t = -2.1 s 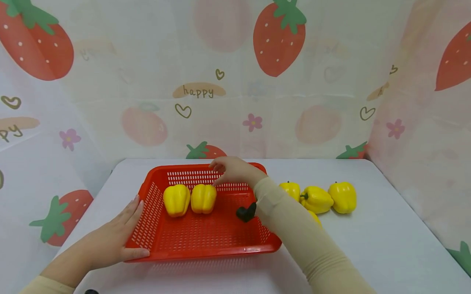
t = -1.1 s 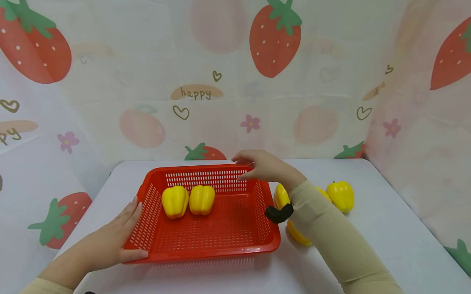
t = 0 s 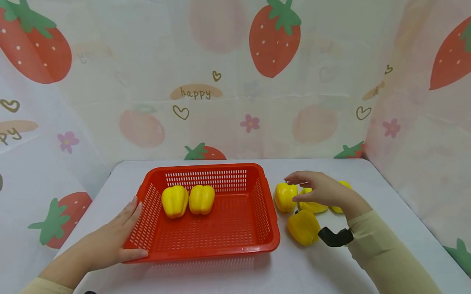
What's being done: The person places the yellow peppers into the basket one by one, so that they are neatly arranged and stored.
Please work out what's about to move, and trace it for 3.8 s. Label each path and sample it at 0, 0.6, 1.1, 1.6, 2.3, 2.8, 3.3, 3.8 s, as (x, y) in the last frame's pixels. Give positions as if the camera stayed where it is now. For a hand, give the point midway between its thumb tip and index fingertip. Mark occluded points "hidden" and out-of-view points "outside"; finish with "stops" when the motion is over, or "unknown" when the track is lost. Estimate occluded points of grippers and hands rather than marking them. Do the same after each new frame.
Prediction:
right hand: (281, 187) (292, 203) (296, 211) (296, 216) stops

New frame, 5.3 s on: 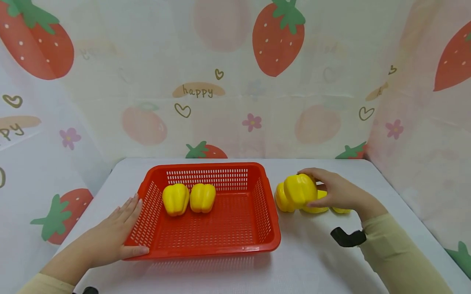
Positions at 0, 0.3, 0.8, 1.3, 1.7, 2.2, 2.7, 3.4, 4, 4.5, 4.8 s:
yellow bell pepper: (300, 190) (293, 185) (277, 177) (263, 177) (254, 178) (241, 179) (229, 182) (224, 184) (226, 190) (228, 193) (228, 194)
right hand: (294, 187) (288, 181) (273, 175) (259, 175) (250, 175) (238, 176) (227, 180) (223, 181) (224, 185) stops

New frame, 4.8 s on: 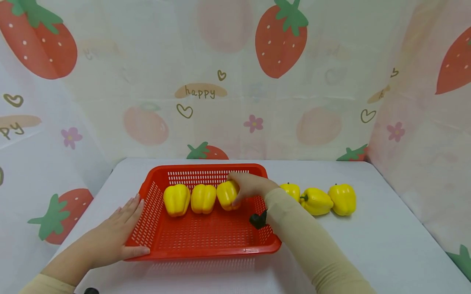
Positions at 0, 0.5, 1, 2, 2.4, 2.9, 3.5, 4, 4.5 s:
right hand: (226, 190) (227, 192) (226, 191) (226, 189) (227, 187) (226, 184) (229, 182) (243, 177) (260, 173)

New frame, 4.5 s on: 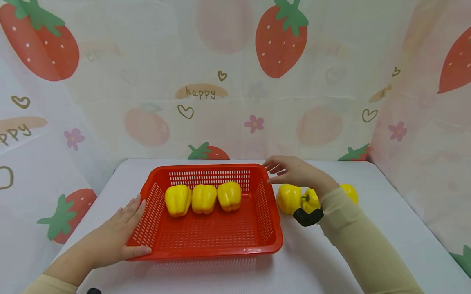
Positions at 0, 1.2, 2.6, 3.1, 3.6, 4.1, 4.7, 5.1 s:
yellow bell pepper: (289, 198) (289, 198) (285, 209) (286, 216) stops
right hand: (260, 173) (284, 183) (283, 195) (283, 201) (283, 205) stops

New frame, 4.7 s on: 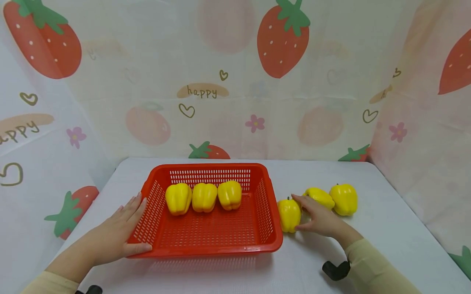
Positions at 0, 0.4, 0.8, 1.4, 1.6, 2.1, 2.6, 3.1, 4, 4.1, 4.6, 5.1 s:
yellow bell pepper: (289, 216) (288, 215) (289, 215) (289, 215) (290, 213) (295, 203) (300, 191) (295, 184) (263, 177) (259, 177) (238, 179) (217, 186)
right hand: (285, 207) (284, 208) (282, 209) (283, 208) (284, 207) (291, 197) (295, 187) (289, 180) (260, 173) (256, 173) (236, 176) (217, 181)

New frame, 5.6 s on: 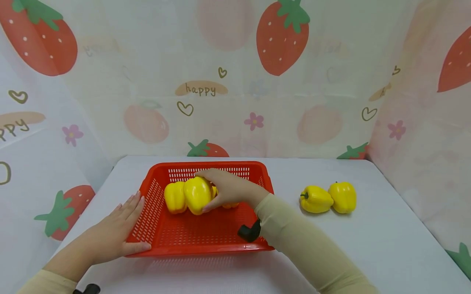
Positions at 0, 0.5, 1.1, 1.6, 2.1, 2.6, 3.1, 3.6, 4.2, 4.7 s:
yellow bell pepper: (198, 195) (186, 204) (179, 213) (182, 222) (183, 227) (184, 230) (179, 231) stops
right hand: (198, 189) (187, 197) (181, 206) (181, 214) (182, 218) (184, 220) (183, 219) (185, 219) (186, 213) (192, 202)

